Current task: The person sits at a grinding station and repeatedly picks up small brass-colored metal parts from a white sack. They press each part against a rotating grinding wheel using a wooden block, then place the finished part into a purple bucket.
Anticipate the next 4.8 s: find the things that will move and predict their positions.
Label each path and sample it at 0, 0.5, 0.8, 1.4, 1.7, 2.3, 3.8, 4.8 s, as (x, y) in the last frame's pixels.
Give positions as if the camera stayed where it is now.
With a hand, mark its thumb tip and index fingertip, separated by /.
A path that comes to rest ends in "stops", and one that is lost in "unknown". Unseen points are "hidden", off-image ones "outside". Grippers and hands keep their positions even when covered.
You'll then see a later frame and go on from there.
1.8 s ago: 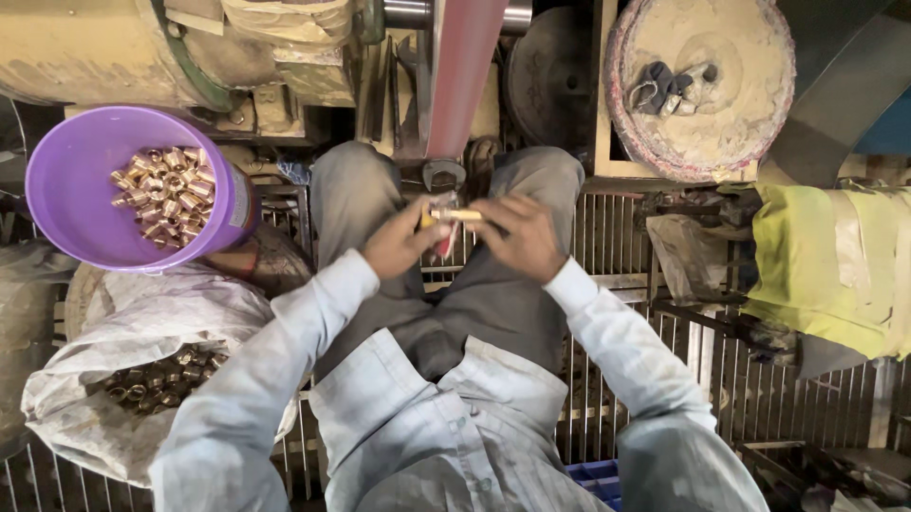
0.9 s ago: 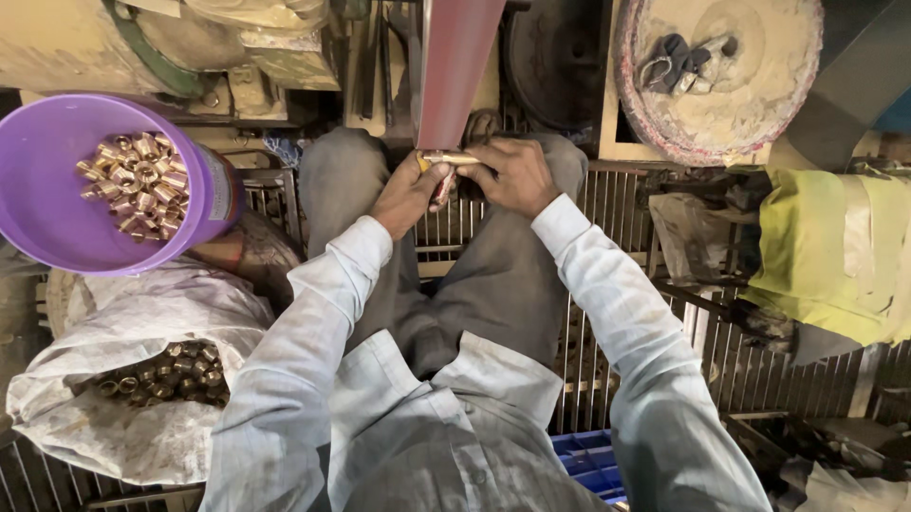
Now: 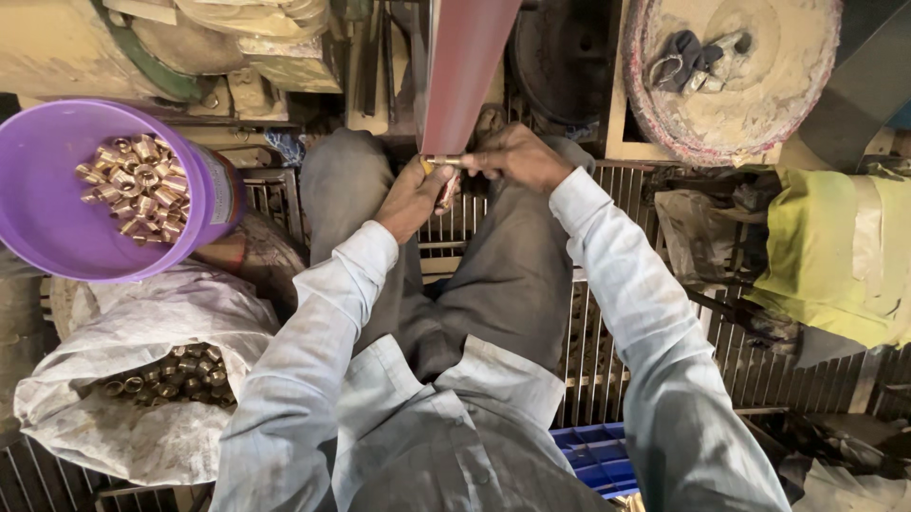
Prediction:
brass holding rod: (464, 162) (485, 193) (465, 179) (460, 159) (463, 158) (462, 159) (463, 188) (461, 160)
small brass fitting: (437, 161) (443, 190) (436, 177) (435, 156) (434, 157) (436, 158) (437, 187) (434, 159)
yellow and red wrapped block: (438, 178) (439, 204) (434, 191) (434, 175) (434, 175) (436, 175) (434, 199) (434, 177)
left hand: (450, 170)/(454, 167) (449, 204)/(452, 173) (446, 189)/(453, 168) (445, 166)/(450, 162) (447, 167)/(450, 162) (446, 165)/(451, 163) (446, 199)/(448, 173) (446, 166)/(450, 162)
right hand: (466, 160)/(481, 176) (489, 210)/(487, 185) (476, 185)/(476, 169) (467, 170)/(471, 148) (468, 167)/(471, 150) (466, 160)/(467, 153) (479, 196)/(474, 175) (470, 164)/(470, 154)

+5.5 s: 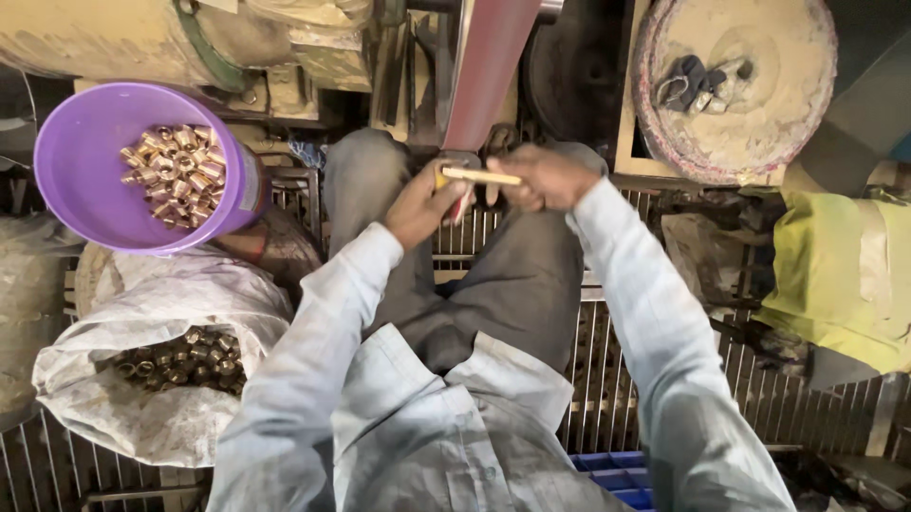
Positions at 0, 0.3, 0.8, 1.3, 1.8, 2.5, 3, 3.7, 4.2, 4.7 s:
brass holding rod: (491, 178) (469, 270) (413, 330) (395, 333) (405, 329) (403, 336) (408, 337) (393, 348) (422, 345) (433, 338)
small brass fitting: (453, 172) (435, 257) (387, 318) hidden hidden hidden hidden hidden hidden hidden
small brass fitting: hidden hidden hidden hidden hidden hidden hidden (360, 342) (394, 336) (394, 326)
yellow and red wrapped block: (451, 191) (431, 261) (379, 329) (263, 276) hidden hidden hidden (346, 363) (365, 347) (357, 336)
left hand: (461, 182)/(469, 171) (439, 277)/(446, 237) (391, 320)/(406, 300) (249, 256)/(267, 266) (63, 196)/(38, 192) (230, 351)/(233, 351) (238, 351)/(230, 347) (356, 351)/(363, 327) (390, 343)/(392, 324) (364, 317)/(379, 297)
right hand: (490, 159)/(502, 191) (478, 286)/(480, 264) (417, 349)/(416, 340) (392, 347)/(409, 338) (404, 343)/(417, 336) (403, 352)/(411, 341) (407, 353)/(418, 342) (403, 363)/(402, 336) (427, 364)/(426, 333) (420, 354)/(419, 324)

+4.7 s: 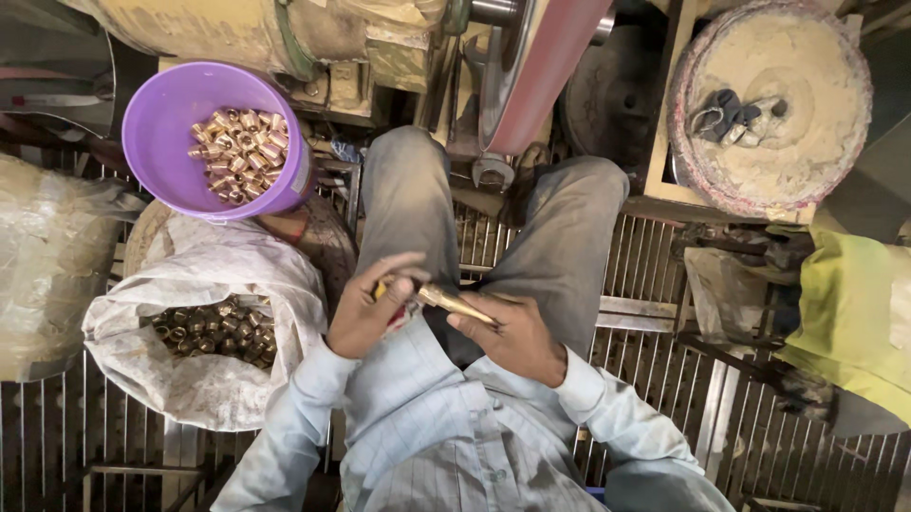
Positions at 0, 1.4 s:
brass holding rod: (467, 310) (504, 294)
small brass fitting: (431, 294) (469, 279)
yellow and red wrapped block: (396, 300) (445, 290)
left hand: (405, 282)/(420, 267) (425, 255)/(452, 262)
right hand: (453, 323)/(455, 296) (493, 307)/(489, 294)

